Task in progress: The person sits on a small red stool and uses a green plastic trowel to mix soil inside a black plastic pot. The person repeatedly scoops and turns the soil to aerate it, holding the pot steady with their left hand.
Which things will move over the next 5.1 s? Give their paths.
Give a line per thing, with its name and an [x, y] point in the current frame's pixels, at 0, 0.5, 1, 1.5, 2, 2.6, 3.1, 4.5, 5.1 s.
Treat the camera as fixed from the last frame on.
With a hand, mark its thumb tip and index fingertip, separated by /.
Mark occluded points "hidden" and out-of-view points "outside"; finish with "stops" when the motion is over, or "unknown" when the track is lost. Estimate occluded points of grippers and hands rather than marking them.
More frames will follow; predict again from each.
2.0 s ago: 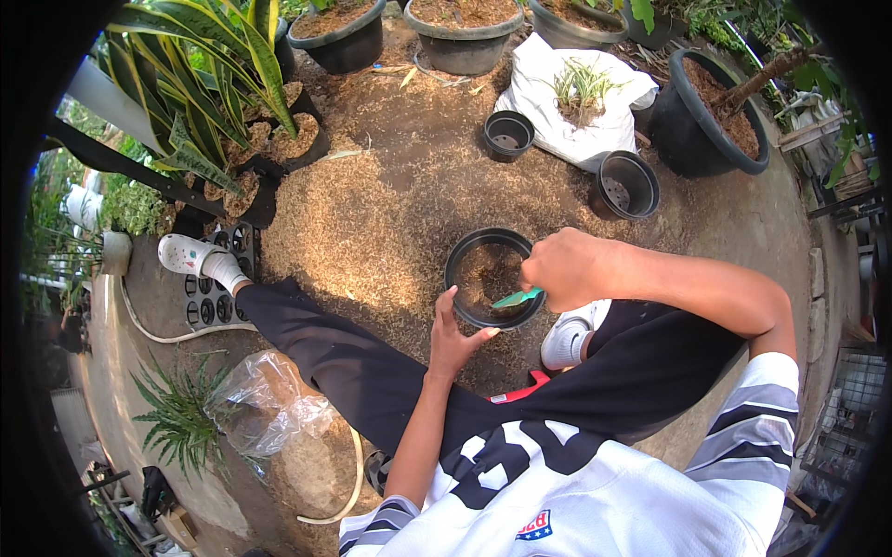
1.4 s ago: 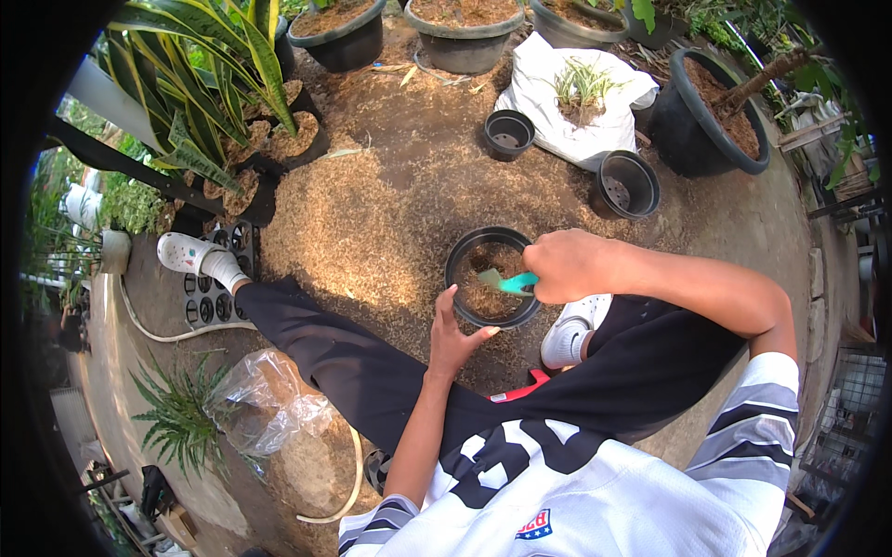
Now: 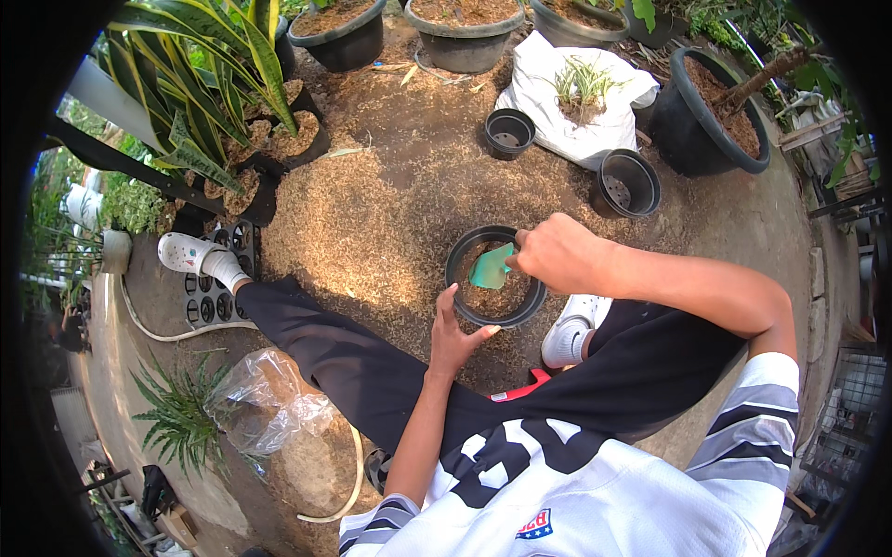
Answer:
green plastic trowel: [495, 266] [510, 284] [514, 287] [523, 293] [521, 277] [511, 294] [518, 290] [513, 268] [514, 280]
right hand: [543, 271]/[541, 264] [552, 285]/[546, 273] [550, 293]/[551, 284] [568, 290]/[555, 276] [554, 282]/[563, 271] [543, 289]/[550, 275] [550, 293]/[549, 277] [554, 279]/[542, 265] [538, 279]/[532, 268]

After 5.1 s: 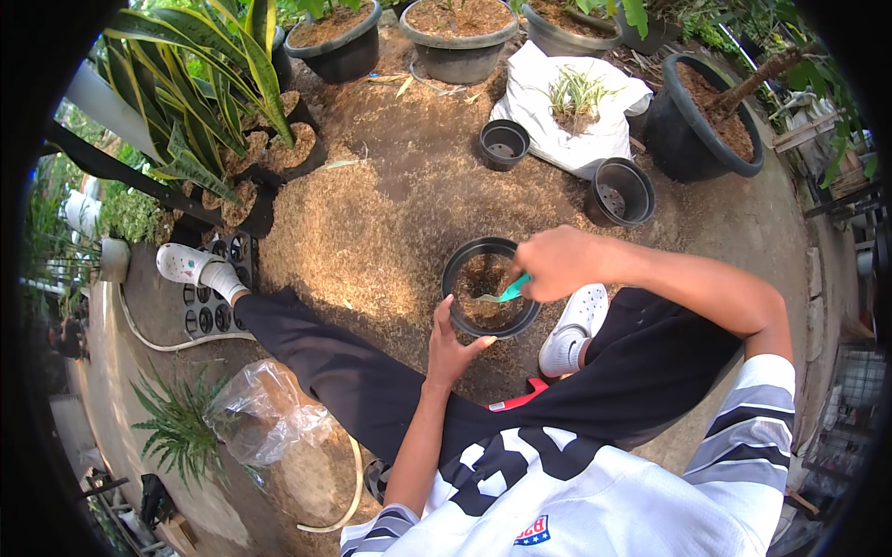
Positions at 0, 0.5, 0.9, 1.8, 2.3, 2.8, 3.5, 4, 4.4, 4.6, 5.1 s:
green plastic trowel: [510, 291] [527, 293] [522, 270] [493, 151] [513, 201] [532, 225] [573, 232] [543, 277] [538, 263] [519, 261] [523, 297]
right hand: [533, 290]/[527, 279] [564, 289]/[539, 283] [561, 264]/[544, 255] [546, 175]/[531, 152] [539, 231]/[528, 216] [545, 244]/[534, 237] [624, 246]/[598, 246] [584, 287]/[570, 290] [595, 269]/[587, 261] [581, 267]/[564, 254] [571, 298]/[567, 289]

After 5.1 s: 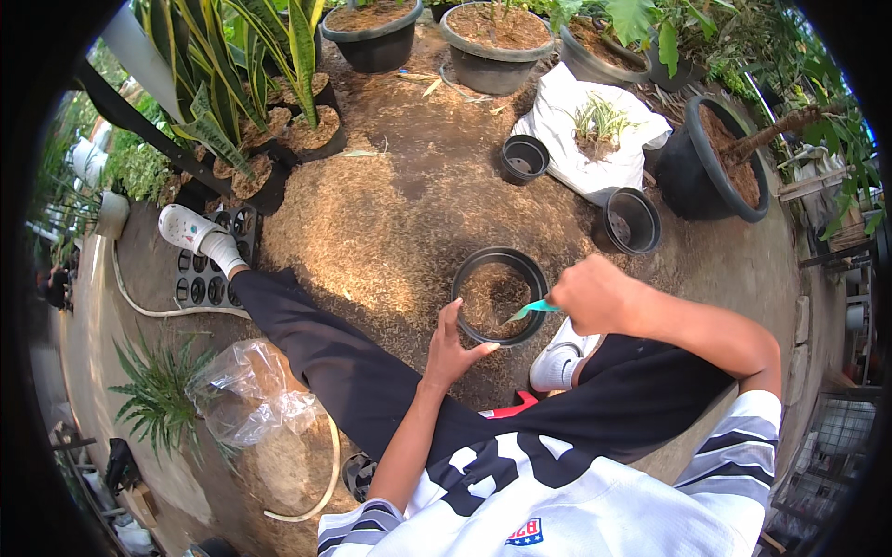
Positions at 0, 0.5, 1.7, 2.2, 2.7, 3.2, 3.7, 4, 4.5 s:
green plastic trowel: [531, 309] [515, 289] [526, 294] [514, 295] [521, 284] [512, 302] [536, 280] [523, 292] [522, 296]
right hand: [577, 315]/[573, 307] [561, 302]/[554, 292] [572, 302]/[554, 292] [548, 314]/[539, 294] [556, 301]/[558, 291] [555, 313]/[547, 303] [569, 295]/[567, 292] [562, 299]/[559, 293] [565, 308]/[554, 297]

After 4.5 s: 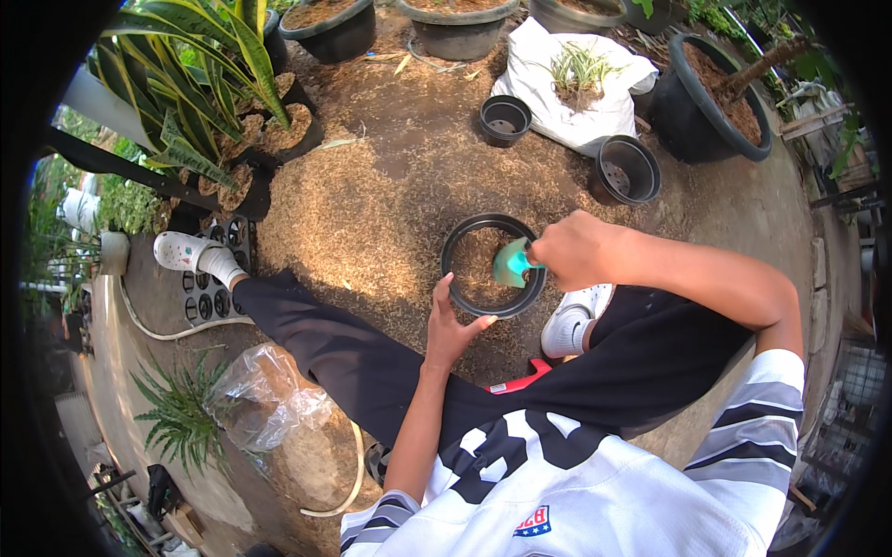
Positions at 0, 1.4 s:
right hand: [560, 271]/[548, 260] [549, 287]/[549, 263]

